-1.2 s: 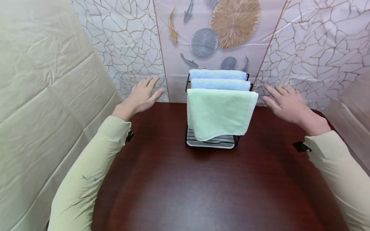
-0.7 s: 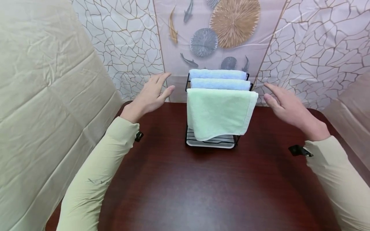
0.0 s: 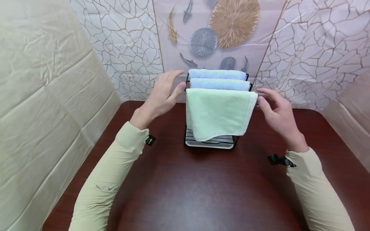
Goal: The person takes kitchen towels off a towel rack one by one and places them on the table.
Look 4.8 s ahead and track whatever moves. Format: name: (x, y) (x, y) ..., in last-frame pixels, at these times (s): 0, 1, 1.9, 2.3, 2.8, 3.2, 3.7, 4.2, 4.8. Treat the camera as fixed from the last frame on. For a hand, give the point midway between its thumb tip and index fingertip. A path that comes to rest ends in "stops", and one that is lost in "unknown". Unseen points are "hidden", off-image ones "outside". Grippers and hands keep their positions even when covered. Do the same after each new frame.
light green towel: (220, 112) (220, 112) (225, 113) (225, 109) (226, 102) (226, 95) (224, 86) (214, 78) (181, 96)
left hand: (188, 79) (212, 91) (223, 94) (221, 89) (221, 82) (222, 70) (218, 56) (207, 42) (170, 62)
right hand: (261, 95) (256, 100) (261, 98) (261, 98) (261, 99) (262, 101) stops

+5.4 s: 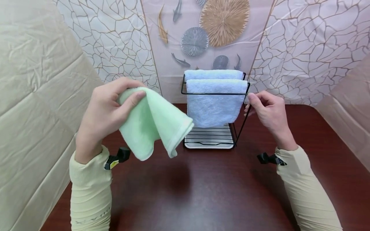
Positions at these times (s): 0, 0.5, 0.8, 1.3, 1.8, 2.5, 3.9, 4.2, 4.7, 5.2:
light green towel: (154, 121) (149, 133) (146, 129) (141, 130) (147, 129) (142, 129) stops
left hand: (149, 93) (150, 108) (150, 107) (146, 109) (147, 108) (154, 95) (214, 73) (219, 75) (219, 79) (220, 83)

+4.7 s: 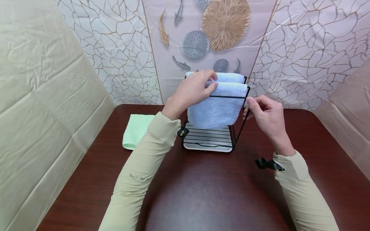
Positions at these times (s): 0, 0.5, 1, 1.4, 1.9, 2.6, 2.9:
light blue towel: (216, 105) (217, 104) (218, 96) (222, 87) (223, 73) (223, 66) (213, 76)
left hand: (220, 83) (220, 86) (220, 75) (222, 64) (216, 52) (202, 36) (191, 41)

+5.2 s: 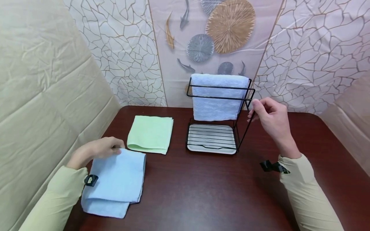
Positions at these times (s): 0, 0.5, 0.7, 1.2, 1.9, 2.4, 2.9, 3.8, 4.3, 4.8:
light blue towel: (115, 182) (103, 177) stops
light blue towel: (218, 97) (218, 97) (218, 97) (218, 97) (218, 97) (218, 97) (218, 97) (221, 97) (222, 95) (221, 90)
left hand: (127, 152) (128, 147) (131, 138) (144, 115) (182, 81) (205, 76) (216, 79) (214, 83) (216, 81) (216, 74)

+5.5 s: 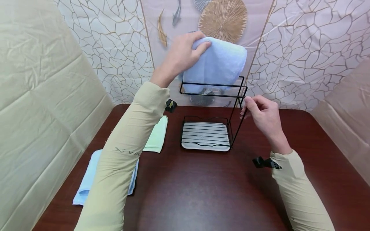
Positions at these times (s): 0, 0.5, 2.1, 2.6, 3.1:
light blue towel: (213, 65) (216, 54) hidden (197, 207) hidden
left hand: (212, 45) (214, 27) unknown

